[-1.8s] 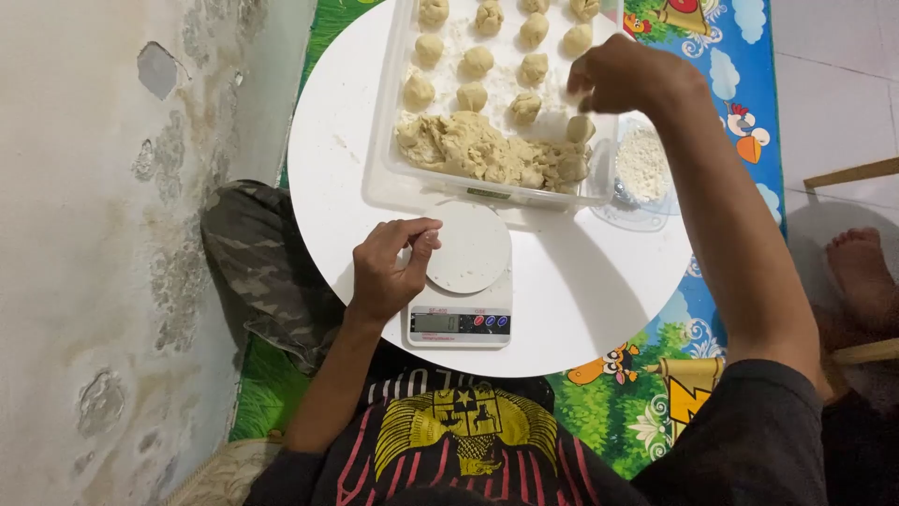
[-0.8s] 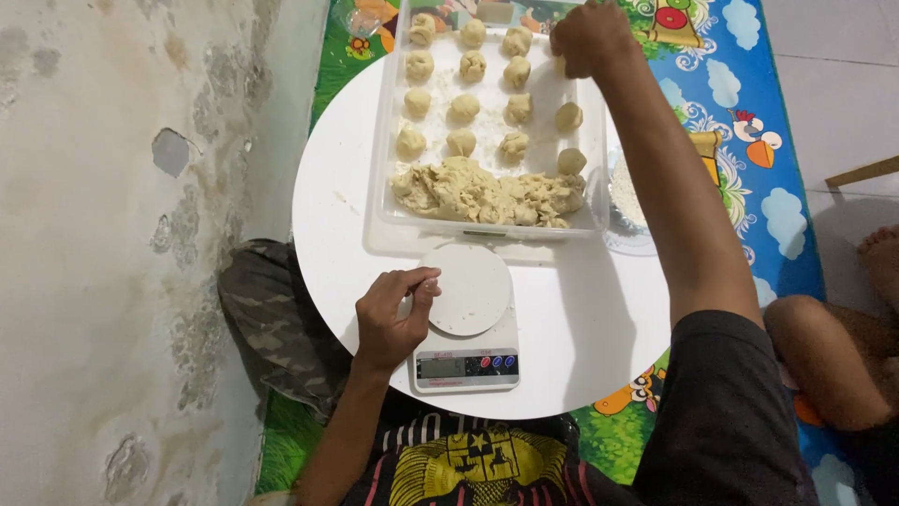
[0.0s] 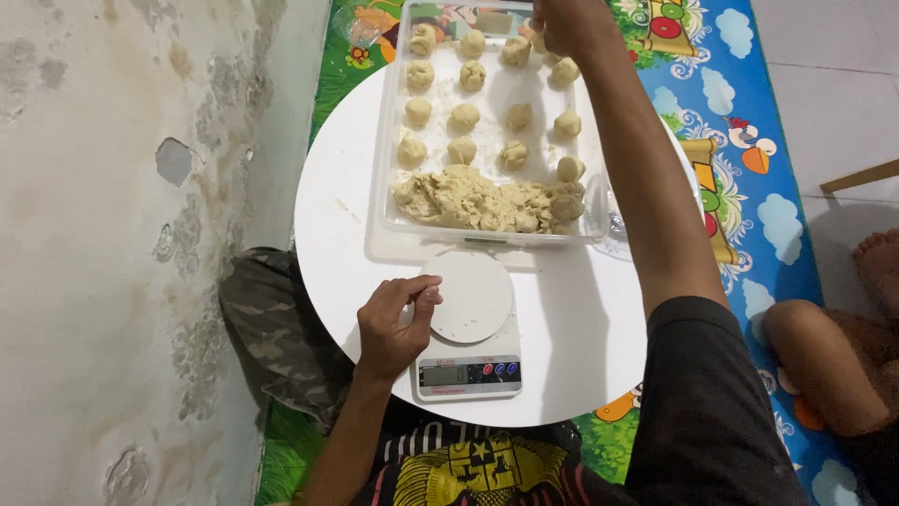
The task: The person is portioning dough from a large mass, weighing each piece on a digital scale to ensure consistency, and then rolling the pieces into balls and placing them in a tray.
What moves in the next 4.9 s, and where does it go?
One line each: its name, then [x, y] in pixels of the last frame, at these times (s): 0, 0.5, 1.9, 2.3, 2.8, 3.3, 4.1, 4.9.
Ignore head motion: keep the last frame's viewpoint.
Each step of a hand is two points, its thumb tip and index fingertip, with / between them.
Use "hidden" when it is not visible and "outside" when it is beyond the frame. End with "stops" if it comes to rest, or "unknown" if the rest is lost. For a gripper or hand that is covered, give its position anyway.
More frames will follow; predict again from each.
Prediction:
dough ball: [472, 76] [472, 76] [472, 76] [472, 76] [472, 76] [472, 76] [472, 76] [501, 75]
dough ball: [465, 117] [465, 117] [465, 117] [455, 81] [444, 44] [446, 41] stops
dough ball: [419, 74] [419, 74] [419, 74] [419, 74] [419, 74] [417, 68] [420, 56] [420, 56]
dough ball: [518, 117] [518, 117] [518, 117] [518, 117] [518, 117] [518, 117] [518, 117] [449, 51]
right hand: [558, 33]/[539, 28] [564, 55]/[554, 47] [494, 35]/[471, 40] [450, 92]/[437, 74] [448, 50]/[441, 42] [418, 90]/[413, 61] [498, 104]/[512, 95] [446, 48]/[439, 43]

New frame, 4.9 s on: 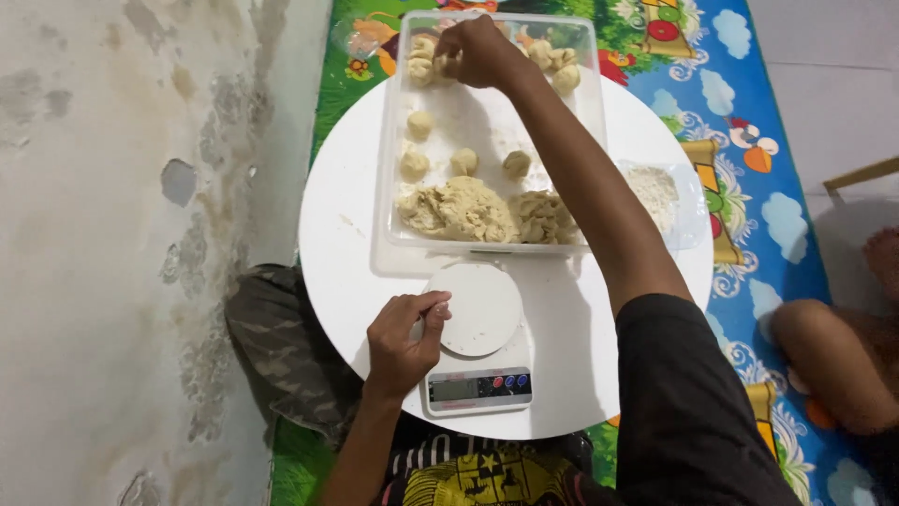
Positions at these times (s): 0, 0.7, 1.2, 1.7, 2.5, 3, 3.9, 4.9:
dough ball: [503, 70] [519, 95] [498, 55] [483, 61] stops
dough ball: [566, 79] [566, 79] [566, 79] [559, 85] [467, 67] stops
dough ball: [419, 125] [419, 125] [419, 125] [419, 125] [419, 125] [420, 131] [490, 71] [490, 71]
right hand: [444, 63]/[437, 59] [518, 109]/[518, 80] [515, 51]/[514, 58] [556, 104]/[578, 68] [465, 66]/[467, 49] [434, 135]/[413, 122] [514, 91]/[511, 79] [540, 72]/[521, 51]

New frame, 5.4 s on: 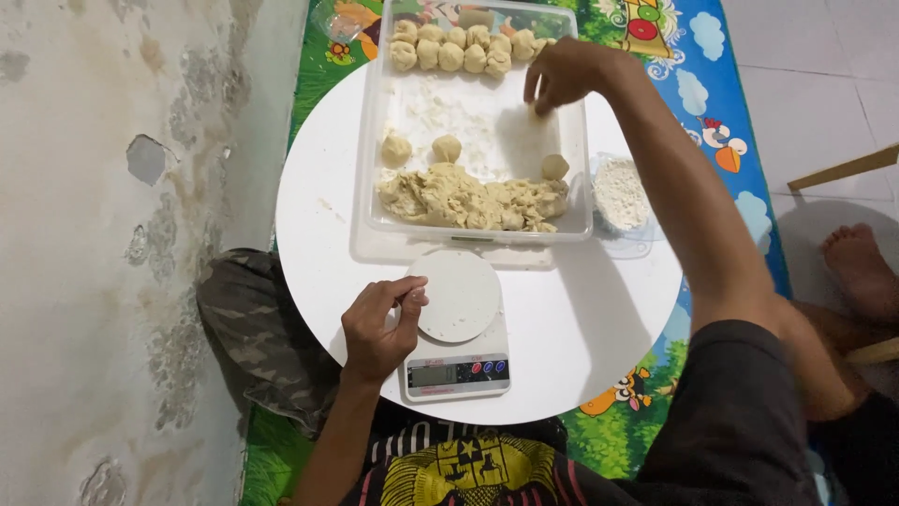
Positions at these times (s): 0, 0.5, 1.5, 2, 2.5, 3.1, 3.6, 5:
dough ball: [539, 108] [522, 62] [516, 75] stops
dough ball: [447, 148] [447, 148] [546, 64] [538, 82] stops
large dough mass: [471, 198] [471, 198] [471, 198] [471, 198] [453, 199] [463, 203] [461, 205] [470, 229]
torn dough piece: hidden hidden hidden hidden hidden [443, 185] [446, 184] [479, 162]
left hand: [416, 292]/[422, 282] [419, 293]/[423, 283] [420, 290]/[426, 281] [422, 294]/[427, 282] [431, 245]/[436, 230] [465, 225]/[437, 180] [448, 217]/[426, 194] [479, 208]/[473, 169]
right hand: [538, 113]/[529, 101] [519, 68]/[513, 55] [560, 56]/[558, 60] [560, 116]/[535, 122] [449, 222]/[447, 167] [471, 194]/[458, 184] [448, 202]/[455, 189] [460, 163]/[475, 143]

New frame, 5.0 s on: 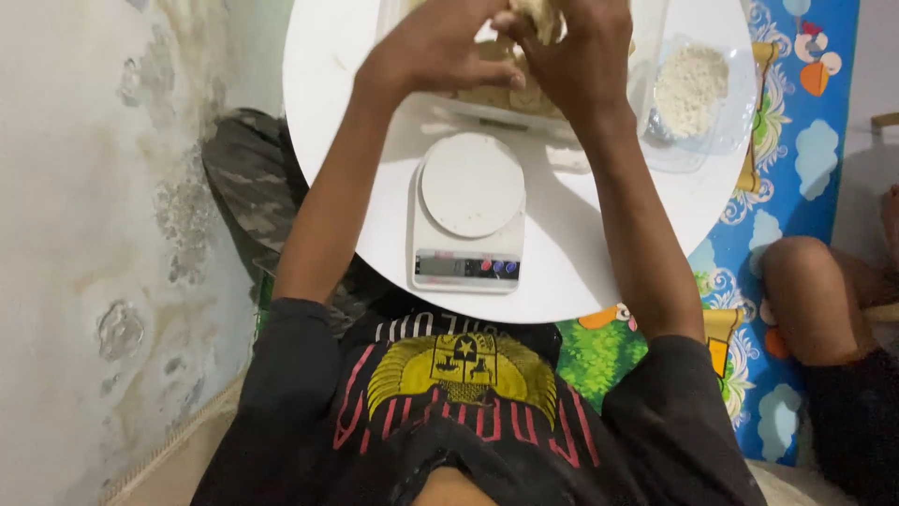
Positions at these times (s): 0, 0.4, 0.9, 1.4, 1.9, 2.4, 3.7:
torn dough piece: [535, 17] outside [553, 6] [534, 8] outside outside [578, 23]
left hand: [525, 81]/[525, 27] [526, 56]/[526, 46] [539, 62]/outside [505, 33]/[508, 36] [492, 27]/[495, 30] [487, 25]/outside [489, 30]/[520, 15]
right hand: [511, 19]/outside outside outside [538, 12]/[534, 0] outside outside [537, 29]/[563, 11]

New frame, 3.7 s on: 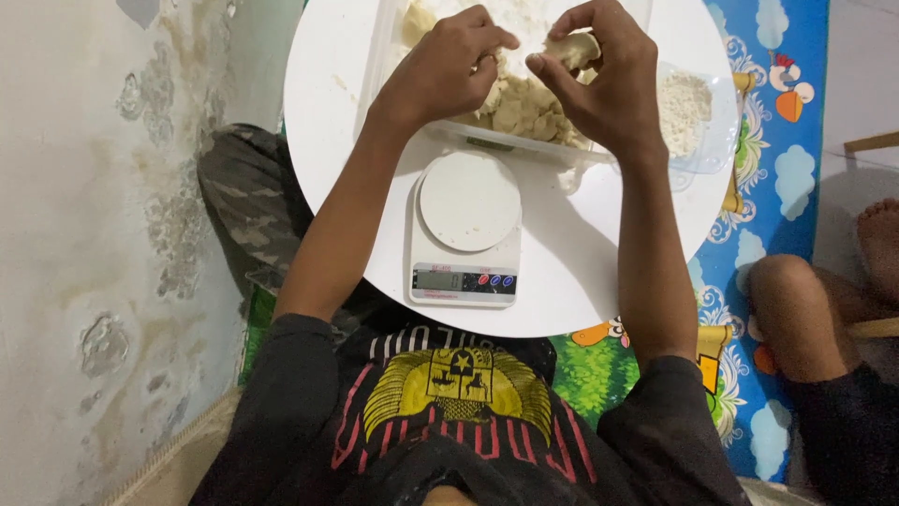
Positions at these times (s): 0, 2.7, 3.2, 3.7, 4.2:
torn dough piece: [573, 52] [462, 190] [466, 198] [462, 201] [515, 212]
left hand: [488, 57]/[516, 45] [417, 57]/[404, 68] unknown
right hand: [533, 57]/[558, 41] [464, 189]/[473, 195] [492, 137]/[537, 163] [445, 229]/[431, 201] [488, 199]/[508, 226]

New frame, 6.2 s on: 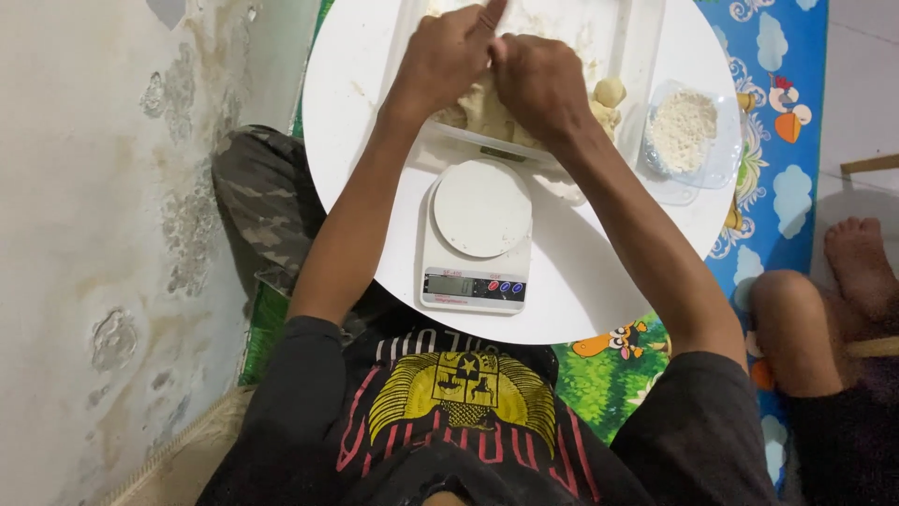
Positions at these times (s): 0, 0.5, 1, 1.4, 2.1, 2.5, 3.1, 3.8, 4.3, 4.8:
large dough mass: [492, 112] [505, 122] [537, 121] [537, 121] [537, 121] [537, 121] [537, 121] [517, 126] [515, 128] [525, 125]
torn dough piece: hidden [505, 71] [571, 50] [552, 67] [576, 59] [591, 72] [485, 169] [481, 209] stops
left hand: [508, 12]/[482, 58] [513, 96]/[501, 81] [509, 118]/[508, 87] [498, 105]/[515, 82] [524, 139]/[529, 80] [518, 132]/[512, 91] [508, 114]/[512, 92] [504, 105]/[512, 91] [507, 107]/[511, 101] [506, 117]/[506, 102]
right hand: [494, 39]/[511, 79] [524, 13]/[520, 55] [594, 4]/[567, 45] [525, 70]/[540, 50] [553, 49]/[562, 50] [550, 72]/[547, 46] [447, 168]/[479, 176] [530, 76]/[538, 66] [531, 96]/[535, 96] [533, 81]/[539, 76]

